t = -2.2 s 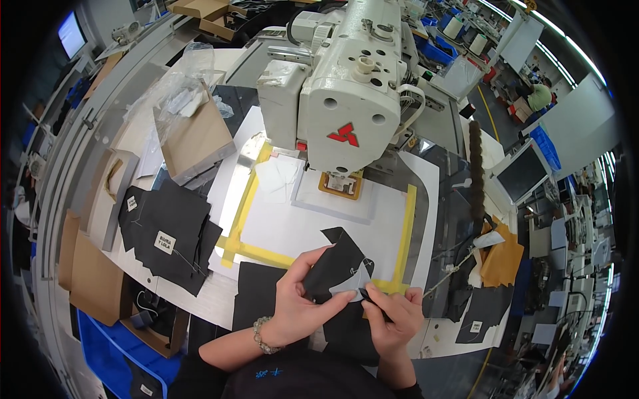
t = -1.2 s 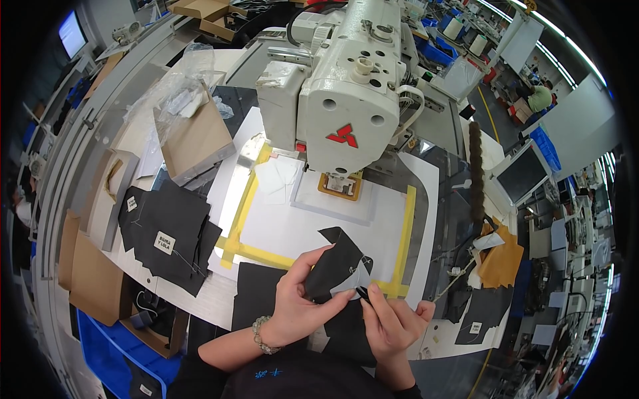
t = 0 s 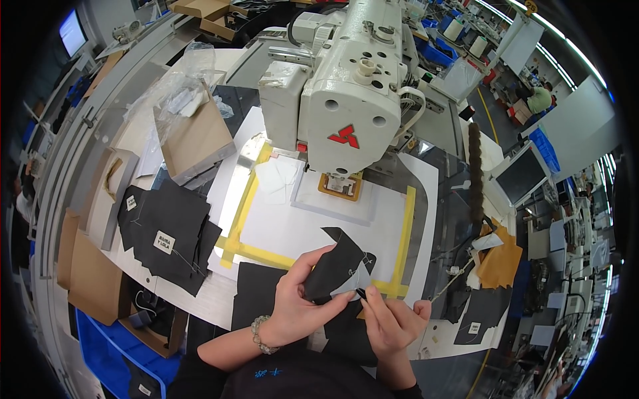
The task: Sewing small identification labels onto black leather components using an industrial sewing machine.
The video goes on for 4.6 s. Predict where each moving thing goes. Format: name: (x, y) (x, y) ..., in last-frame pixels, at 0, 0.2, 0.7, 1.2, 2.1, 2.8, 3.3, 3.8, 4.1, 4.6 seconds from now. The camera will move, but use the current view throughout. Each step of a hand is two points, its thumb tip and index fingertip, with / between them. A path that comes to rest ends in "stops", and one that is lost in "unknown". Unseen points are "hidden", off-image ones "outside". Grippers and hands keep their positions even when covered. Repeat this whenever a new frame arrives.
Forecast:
black leather piece with brand label: (338, 265) (341, 264) (342, 264) (343, 268) (341, 275) (343, 276) (349, 279) (359, 270) (363, 273) (346, 281)
green-handled thread snips: (368, 300) (366, 298) (382, 299) (373, 299) (381, 303) (379, 301) (398, 282) (403, 285) (406, 283) (383, 303)
small white backing paper: (353, 281) (355, 282) (353, 283) (343, 288) (338, 299) (339, 301) (344, 300) (354, 287) (355, 285) (333, 305)
left hand: (350, 295)/(335, 244) (351, 296)/(338, 247) (348, 292)/(331, 236) (351, 296)/(347, 252) (345, 303)/(348, 240) (345, 306)/(349, 239) (351, 305)/(354, 238) (365, 296)/(366, 227) (370, 297)/(374, 233) (350, 304)/(353, 246)
right hand: (365, 300)/(368, 288) (368, 299)/(367, 287) (369, 299)/(377, 285) (369, 303)/(374, 286) (376, 305)/(369, 293) (379, 306)/(364, 293) (376, 295)/(376, 274) (371, 284)/(384, 291) (375, 283)/(382, 280) (377, 310)/(384, 287)

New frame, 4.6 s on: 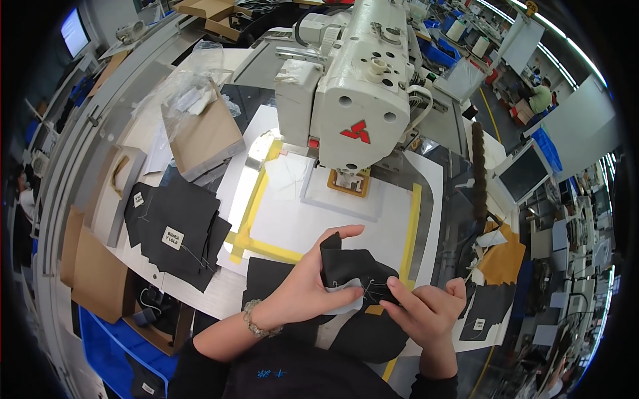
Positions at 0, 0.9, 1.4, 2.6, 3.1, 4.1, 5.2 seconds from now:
black leather piece with brand label: (357, 273) (358, 275) (359, 275) (367, 259) (359, 258) (358, 265) (361, 277)
green-handled thread snips: (393, 295) (392, 296) (392, 296) (426, 247) stops
small white backing paper: (344, 297) (345, 298) (346, 299) (341, 259) (345, 275) (332, 274) (349, 226)
left hand: (361, 296)/(364, 240) (362, 300)/(360, 227) (362, 299)/(361, 227) (344, 270)/(343, 224) (338, 269)/(340, 260) (322, 266)/(319, 261) (340, 233)/(344, 225)
right hand: (387, 303)/(394, 279) (386, 301)/(388, 282) (385, 297)/(384, 285) (373, 260)/(371, 251) (359, 259)/(363, 259) (375, 243)/(378, 254) (356, 231)/(356, 221)

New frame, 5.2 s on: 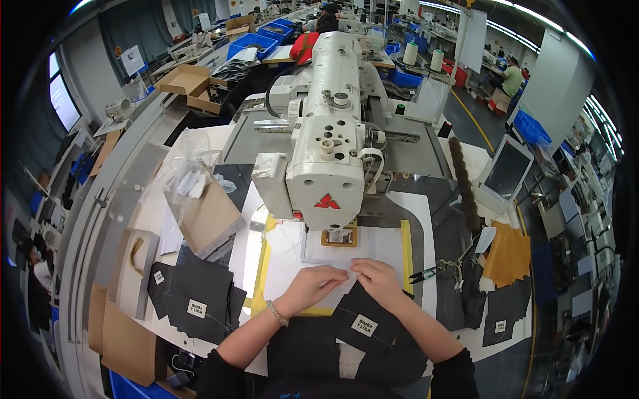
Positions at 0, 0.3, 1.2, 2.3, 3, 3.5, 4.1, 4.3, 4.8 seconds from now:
small white backing paper: (348, 273) (349, 255) (341, 240) (335, 234) stops
left hand: (341, 282)/(343, 274) (342, 282)/(349, 258) (352, 272)/(346, 241) (337, 266)/(346, 242) (365, 330)/(368, 322) (360, 333)/(366, 327) (352, 329)/(359, 316) (352, 327)/(356, 319) (349, 340)/(354, 335)
right hand: (356, 276)/(354, 268) (352, 275)/(355, 258) (351, 270)/(348, 253) (361, 271)/(356, 258) (377, 295)/(370, 278) (376, 294)/(368, 279) (372, 299)/(362, 283) (365, 308)/(354, 294) (361, 308)/(353, 295)

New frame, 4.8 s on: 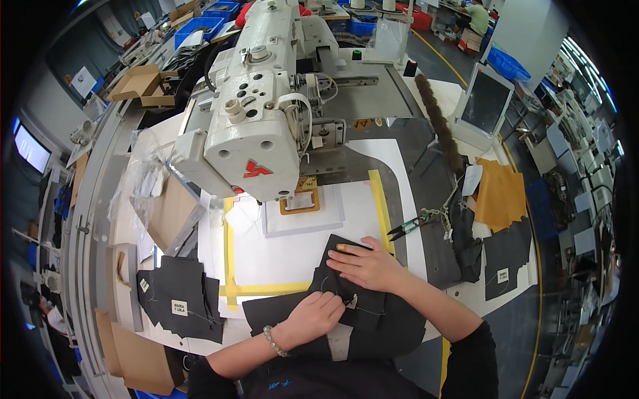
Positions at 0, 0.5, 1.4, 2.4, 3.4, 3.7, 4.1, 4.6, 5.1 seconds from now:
left hand: (335, 312)/(339, 307) (351, 302)/(346, 302) (347, 313)/(349, 304) (348, 300)/(345, 297) (344, 295)/(344, 292) (343, 298)/(346, 294) (343, 300)/(346, 298) (352, 321)/(350, 321) (352, 336)/(350, 336)
right hand: (344, 275)/(331, 263) (342, 277)/(330, 261) (340, 279)/(329, 261) (339, 278)/(327, 259) (373, 246)/(371, 225) (413, 244)/(411, 231) (352, 268)/(344, 241) unknown

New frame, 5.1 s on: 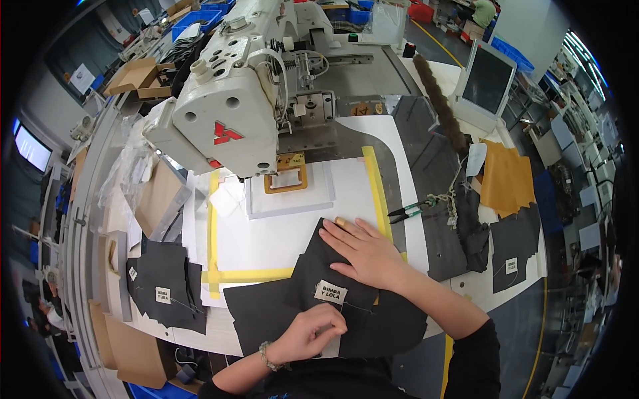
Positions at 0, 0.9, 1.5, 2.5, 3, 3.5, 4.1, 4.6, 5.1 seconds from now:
black leather piece with brand label: (334, 270) (334, 270) (334, 270) (340, 270) (344, 251) stops
left hand: (344, 331)/(341, 331) (344, 309)/(348, 306) (330, 322)/(329, 322) (340, 302)/(337, 302) (357, 272)/(358, 273) (348, 268)/(343, 271) (344, 288)/(352, 278) (353, 279)/(352, 274) (353, 257)/(348, 259)

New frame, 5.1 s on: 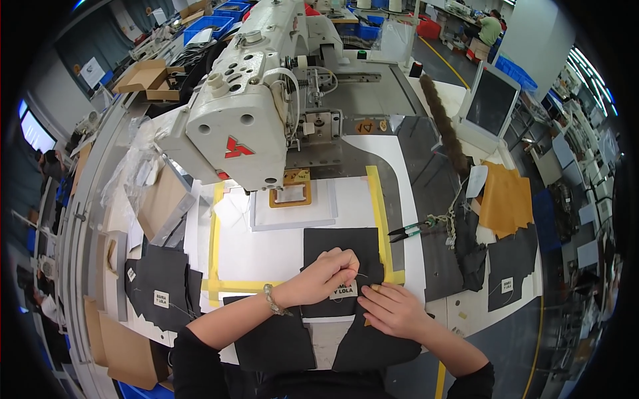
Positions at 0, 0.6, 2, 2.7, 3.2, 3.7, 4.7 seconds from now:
black leather piece with brand label: (341, 269) (341, 269) (341, 269) (347, 270) (353, 316) (358, 335) (355, 339)
green-handled thread snips: (405, 232) (405, 232) (405, 232) (405, 232) (405, 232) (448, 249) (404, 322)
left hand: (352, 273)/(348, 275) (343, 289)/(337, 273) (340, 279)/(361, 265) (345, 308)/(356, 255) (335, 285)/(347, 286) (320, 307)/(337, 311) (346, 328)/(362, 318)
right hand: (367, 315)/(362, 300) (369, 308)/(364, 293) (368, 288)/(368, 283) (366, 285)/(377, 282) (407, 246)/(415, 237) (438, 248)/(444, 246) (380, 329)/(376, 315)

